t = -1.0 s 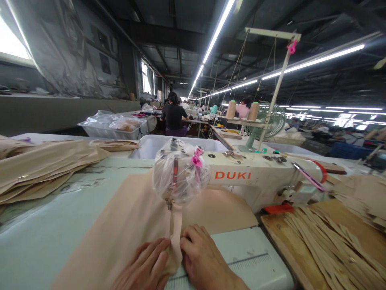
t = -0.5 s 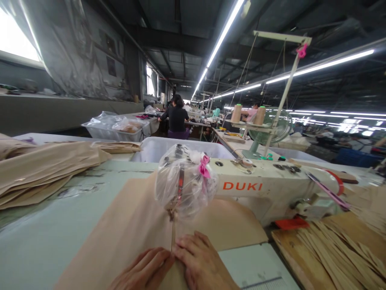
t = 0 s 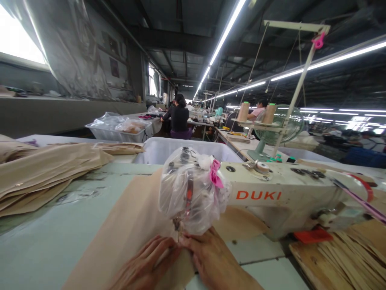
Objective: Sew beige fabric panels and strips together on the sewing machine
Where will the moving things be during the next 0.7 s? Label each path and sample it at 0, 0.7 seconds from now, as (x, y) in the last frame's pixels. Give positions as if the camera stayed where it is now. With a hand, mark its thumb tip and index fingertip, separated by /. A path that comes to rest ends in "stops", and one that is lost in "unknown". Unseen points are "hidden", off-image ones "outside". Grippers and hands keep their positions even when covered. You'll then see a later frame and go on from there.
beige fabric panel with zipper strip: (154, 230) (152, 217)
left hand: outside/(188, 248) (177, 288)/(187, 229)
right hand: (193, 253)/(173, 243) (194, 244)/(181, 235)

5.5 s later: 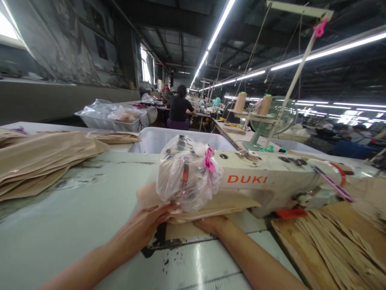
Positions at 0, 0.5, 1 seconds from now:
left hand: (167, 214)/(178, 208) (168, 216)/(173, 213) (167, 241)/(173, 224)

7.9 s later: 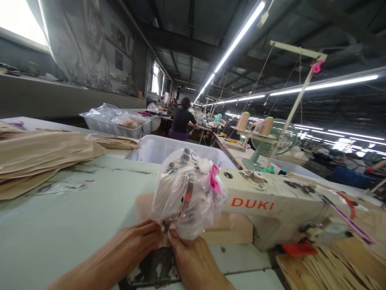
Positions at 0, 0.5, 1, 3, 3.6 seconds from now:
beige fabric panel with zipper strip: (202, 230) (202, 231) (203, 231) outside outside

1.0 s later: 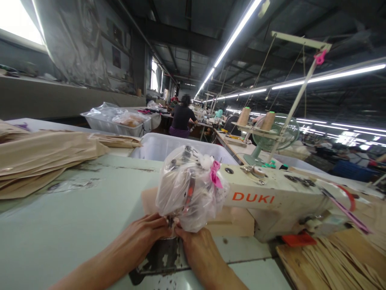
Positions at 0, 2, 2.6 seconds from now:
beige fabric panel with zipper strip: (206, 225) outside outside
left hand: (165, 239)/(180, 243) outside outside
right hand: (180, 236)/(169, 228) outside outside

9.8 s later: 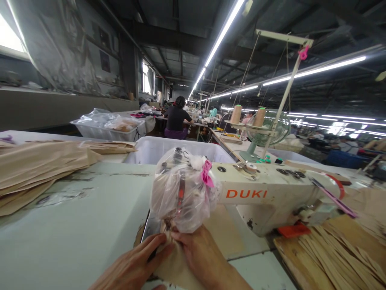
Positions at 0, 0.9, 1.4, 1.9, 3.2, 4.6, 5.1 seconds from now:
beige fabric panel with zipper strip: (199, 238) (193, 238) (190, 239) (188, 239) (212, 248) (210, 247) (212, 262)
left hand: (158, 278)/(175, 243) (158, 271)/(172, 232) (162, 269)/(176, 234) (161, 270)/(177, 234) (152, 263)/(164, 235) unknown
right hand: (174, 242)/(165, 239) (185, 237)/(170, 226) (187, 233)/(177, 219) (188, 229)/(176, 213) (173, 250)/(170, 230) (169, 250)/(169, 223) (199, 259)/(191, 245)

